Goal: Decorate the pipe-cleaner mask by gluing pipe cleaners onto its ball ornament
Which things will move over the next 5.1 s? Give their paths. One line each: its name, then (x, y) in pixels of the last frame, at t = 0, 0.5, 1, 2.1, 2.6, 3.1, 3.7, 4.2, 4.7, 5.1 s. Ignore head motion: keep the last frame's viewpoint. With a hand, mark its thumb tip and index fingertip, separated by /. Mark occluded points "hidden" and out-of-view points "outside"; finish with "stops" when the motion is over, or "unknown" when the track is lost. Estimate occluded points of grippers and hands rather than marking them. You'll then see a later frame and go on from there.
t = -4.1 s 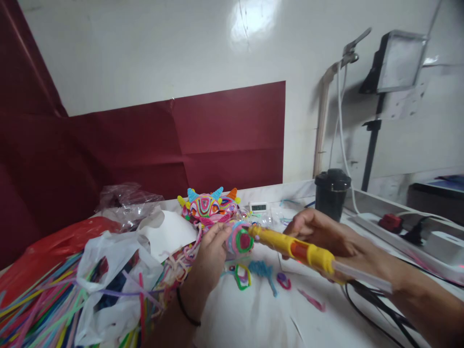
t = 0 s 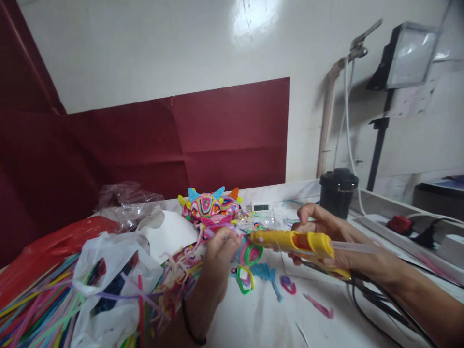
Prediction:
yellow hot glue gun: (302, 244) (302, 244) (304, 244) (308, 247) (276, 337) outside outside stops
ball ornament with pink, green and blue rings: (249, 252) (248, 253) (246, 253) (248, 253) (234, 243) (239, 246) (251, 250) (255, 254) (261, 240) (262, 232)
left hand: (240, 240)/(233, 246) (239, 241)/(232, 249) (238, 242)/(231, 249) (239, 242)/(232, 248) (224, 234)/(217, 241) (232, 242)/(226, 248) (248, 254)/(240, 258) (254, 259)/(246, 260) (238, 231)/(243, 228) (243, 235)/(240, 226)
right hand: (329, 264)/(304, 225) (329, 263)/(305, 226) (332, 264)/(305, 225) (335, 267)/(306, 226) outside (278, 327)/(264, 323) (254, 253)/(254, 227) (258, 260)/(260, 232) (273, 229)/(274, 209) (271, 222)/(279, 210)

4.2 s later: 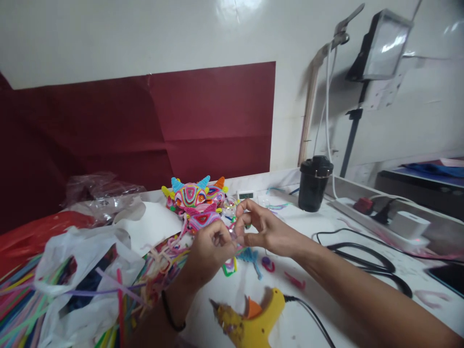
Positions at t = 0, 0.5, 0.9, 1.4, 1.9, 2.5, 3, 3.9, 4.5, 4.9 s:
ball ornament with pink, green and blue rings: (235, 240) (242, 226) (244, 218) (238, 227) (236, 226) (234, 235) (234, 234) (239, 242) (242, 250) (244, 252)
left hand: (234, 245)/(227, 246) (219, 219)/(225, 215) (225, 223)/(223, 214) (232, 226)/(224, 217) (242, 239)/(225, 208) (244, 242)/(231, 211) (246, 247)/(231, 211) (229, 225)/(225, 214) (239, 237)/(235, 240) (239, 241)/(234, 244)
right hand: (237, 245)/(241, 219) (253, 215)/(255, 196) (253, 209)/(261, 197) (245, 217)/(254, 207) (243, 203)/(246, 207) (240, 221)/(253, 217) (239, 219)/(251, 211) (245, 229)/(247, 207) (246, 240)/(243, 214) (247, 243)/(242, 217)

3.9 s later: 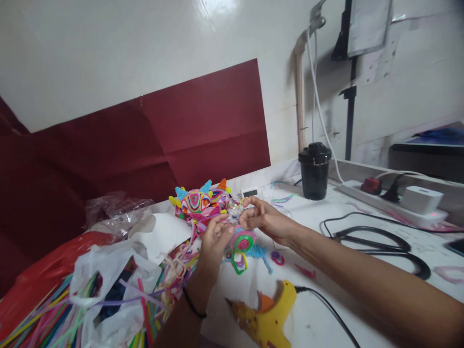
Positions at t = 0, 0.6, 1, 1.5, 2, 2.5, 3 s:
ball ornament with pink, green and blue rings: (242, 241) (245, 248) (248, 249) (249, 248) (246, 246) (244, 243) (241, 242)
left hand: (231, 226)/(227, 216) (241, 236)/(238, 239) (242, 240)/(238, 243) (244, 243)/(238, 245) (240, 239)/(236, 242) (235, 235)/(233, 237) (229, 228)/(232, 232)
right hand: (245, 228)/(246, 206) (247, 238)/(243, 214) (249, 241)/(241, 217) (249, 243)/(241, 218) (246, 235)/(241, 217) (255, 252)/(240, 223) (253, 251)/(241, 222)

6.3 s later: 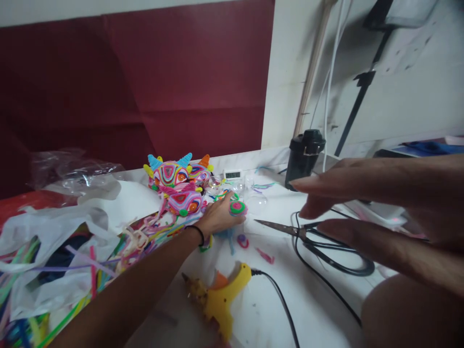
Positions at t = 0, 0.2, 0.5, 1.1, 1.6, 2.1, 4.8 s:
plain white mask: (129, 202) (129, 202) (129, 202) (129, 202) (129, 202) (129, 202) (106, 197)

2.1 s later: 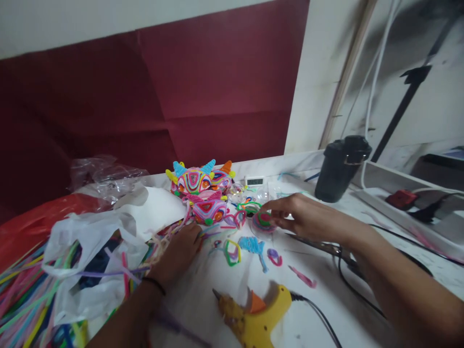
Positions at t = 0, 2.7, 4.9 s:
light pink pipe cleaner: hidden (115, 203) (191, 218)
plain white mask: (151, 210) (137, 204) (147, 230)
left hand: (200, 237)/(202, 241) (89, 176)/(100, 181) (50, 164)/(41, 171)
right hand: (276, 218)/(260, 219) (232, 234)/(234, 242) (207, 223)/(206, 221)

